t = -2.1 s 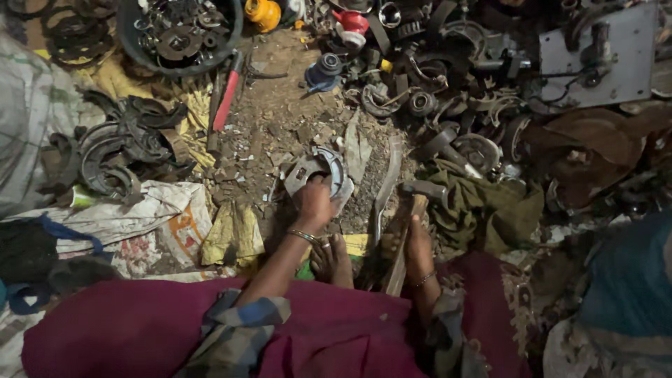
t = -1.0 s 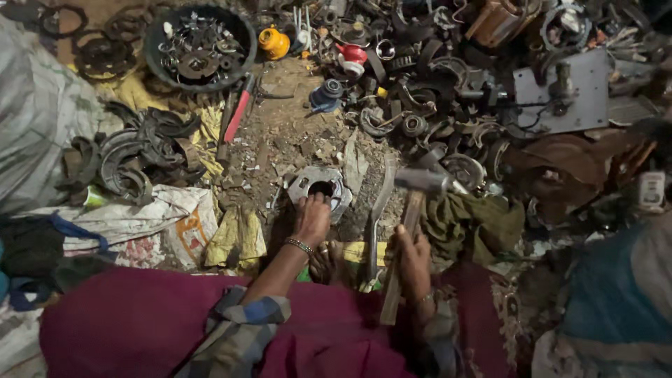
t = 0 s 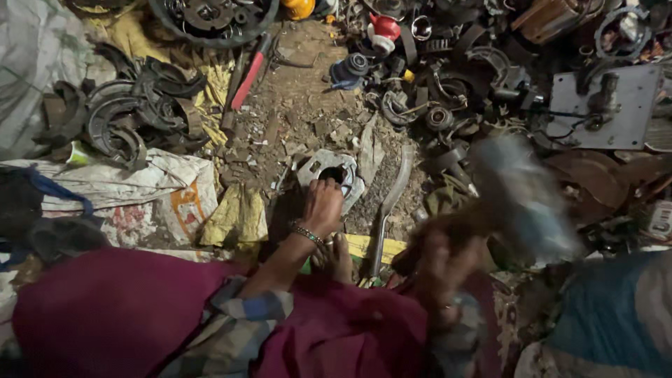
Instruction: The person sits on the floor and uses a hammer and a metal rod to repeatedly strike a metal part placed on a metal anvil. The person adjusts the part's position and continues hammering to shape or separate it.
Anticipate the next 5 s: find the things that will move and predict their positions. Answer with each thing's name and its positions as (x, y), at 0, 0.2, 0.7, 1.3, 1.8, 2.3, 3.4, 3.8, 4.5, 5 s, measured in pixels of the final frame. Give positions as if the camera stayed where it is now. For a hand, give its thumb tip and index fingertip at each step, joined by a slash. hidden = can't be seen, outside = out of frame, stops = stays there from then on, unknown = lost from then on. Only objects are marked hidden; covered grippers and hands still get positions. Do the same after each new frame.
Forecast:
wooden-handled hammer: (488, 215) (375, 209) (482, 230) (479, 240) (466, 237) stops
long curved metal blade: (393, 197) (393, 197) (393, 197) (393, 197) (403, 207) (407, 203) (510, 215) (582, 223) (376, 210) (451, 234)
left hand: (336, 213)/(335, 200) (334, 204)/(335, 200) (340, 199)/(335, 194) (334, 181)/(333, 179) (345, 193)/(338, 182) (343, 204)/(342, 190) (341, 198)/(333, 196) (337, 198)/(331, 195) stops
right hand: (428, 233)/(431, 217) (371, 235)/(379, 226) (457, 230)/(469, 236) (425, 234)/(447, 222) (380, 252)/(399, 247) (394, 239)/(388, 241) (384, 259)/(388, 253) (434, 256)/(429, 248) (388, 252)/(388, 250) (397, 250)/(396, 249)

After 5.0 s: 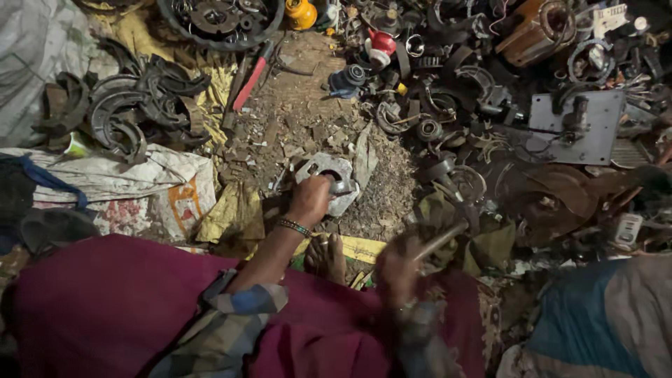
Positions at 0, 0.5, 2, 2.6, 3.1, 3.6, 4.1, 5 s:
long curved metal blade: (440, 230) (553, 268) (463, 143) (496, 149) (414, 151) (379, 193) (357, 202) (545, 193)
right hand: (387, 245)/(385, 245) (416, 242)/(413, 236) (414, 235)/(418, 231) (422, 232)/(422, 233) (396, 238)/(402, 236) (383, 241)/(390, 240) (364, 248)/(370, 241) (430, 233)/(435, 225)

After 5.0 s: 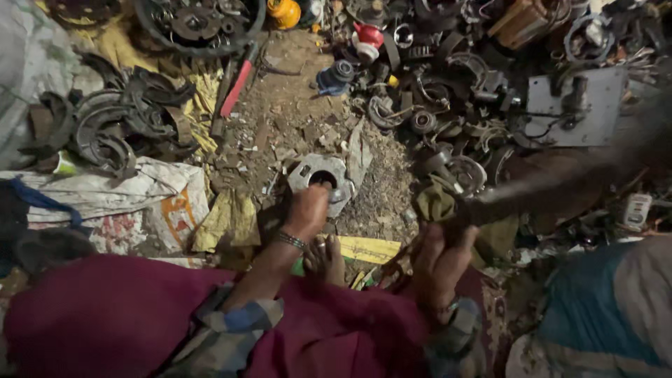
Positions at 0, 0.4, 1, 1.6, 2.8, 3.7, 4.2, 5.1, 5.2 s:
long curved metal blade: (541, 187) (424, 162) (394, 166) (444, 151) (442, 149) (357, 192) (353, 205) (440, 161) (532, 219)
right hand: (428, 232)/(433, 224) (397, 244)/(401, 241) (383, 249)/(389, 248) (410, 241)/(415, 232) (405, 241)/(408, 237) (365, 245)/(371, 239) (370, 242)/(376, 241) (405, 249)/(400, 255) (384, 250)/(383, 257)

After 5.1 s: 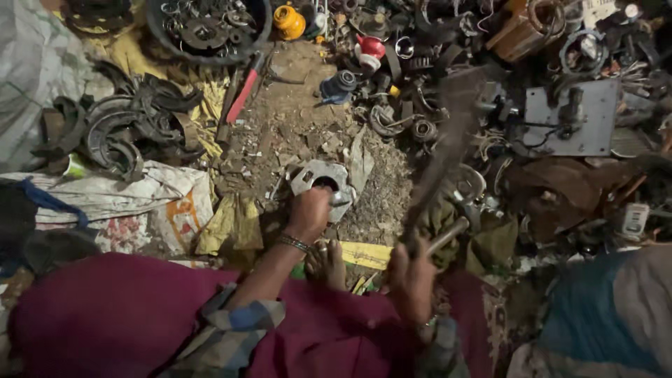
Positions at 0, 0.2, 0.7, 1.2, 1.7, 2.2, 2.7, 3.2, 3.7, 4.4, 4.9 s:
long curved metal blade: (441, 163) (532, 219) (397, 183) (361, 201) (375, 191) (385, 203) (376, 211) (376, 211) (377, 211) (392, 200) (382, 186)
left hand: (327, 196)/(326, 199) (327, 197)/(328, 198) (323, 196)/(324, 196) (323, 200)/(324, 199) (321, 199)/(319, 200) (328, 203)/(327, 193) (354, 205)/(344, 180) (341, 184)/(333, 177) (341, 184)/(329, 174) (347, 184)/(337, 190) (346, 187)/(336, 192)
right hand: (408, 250)/(403, 256) (387, 251)/(386, 259) (380, 243)/(388, 243) (368, 259)/(370, 257) (376, 254)/(382, 247) (373, 249)/(376, 247) (367, 253)/(373, 252) (366, 255)/(373, 255) (366, 254)/(373, 255) (376, 257)/(384, 249) (376, 265)/(384, 255)

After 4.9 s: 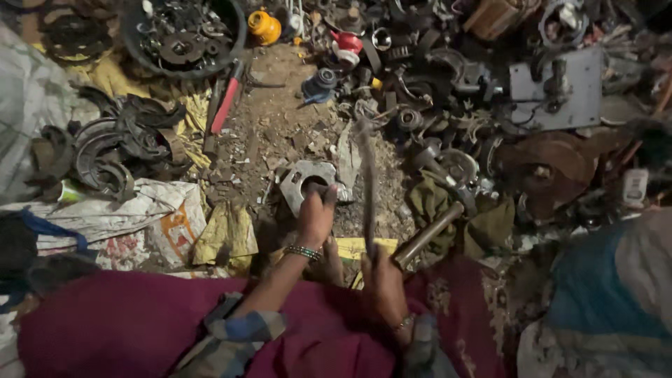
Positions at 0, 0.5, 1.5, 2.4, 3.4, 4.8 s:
curved metal brake shoe: (332, 193) (333, 194) (325, 197) (322, 198) (315, 203) (328, 202)
long curved metal blade: (370, 189) (373, 189) (387, 206) (352, 217) (352, 204) (513, 230)
left hand: (334, 193)/(326, 199) (334, 195)/(324, 198) (324, 190)/(315, 197) (324, 197)/(308, 193) (298, 189)/(297, 192) (319, 213)/(312, 205)
right hand: (370, 268)/(377, 257) (372, 269)/(381, 259) (378, 267)/(387, 254) (367, 268)/(370, 258) (354, 265)/(363, 254) (383, 248)/(394, 236)

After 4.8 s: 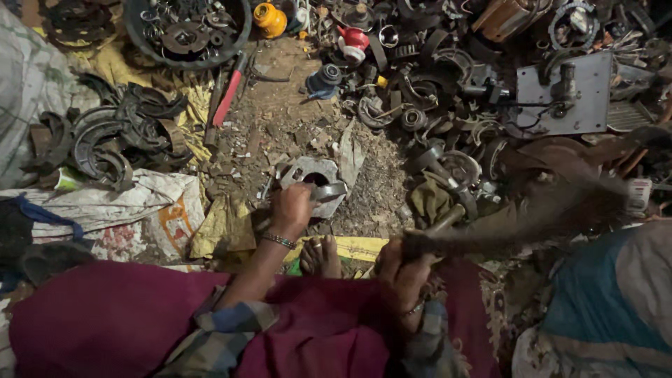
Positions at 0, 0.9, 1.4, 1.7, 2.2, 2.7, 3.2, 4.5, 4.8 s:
long curved metal blade: (514, 226) (363, 188) (384, 200) (506, 221) (399, 185) (385, 175) (405, 170) (348, 195) (509, 187)
left hand: (318, 202)/(311, 194) (316, 199)/(317, 198) (313, 194)/(313, 198) (313, 196)/(314, 196) (310, 195)/(306, 192) (313, 193)/(312, 187) (309, 192)/(312, 188) stops
right hand: (382, 240)/(394, 228) (370, 240)/(378, 231) (373, 242)/(379, 234) (387, 237)/(393, 231) (370, 242)/(380, 230) (366, 245)/(379, 234) (374, 245)/(384, 235) (363, 244)/(370, 233) (398, 233)/(403, 227)

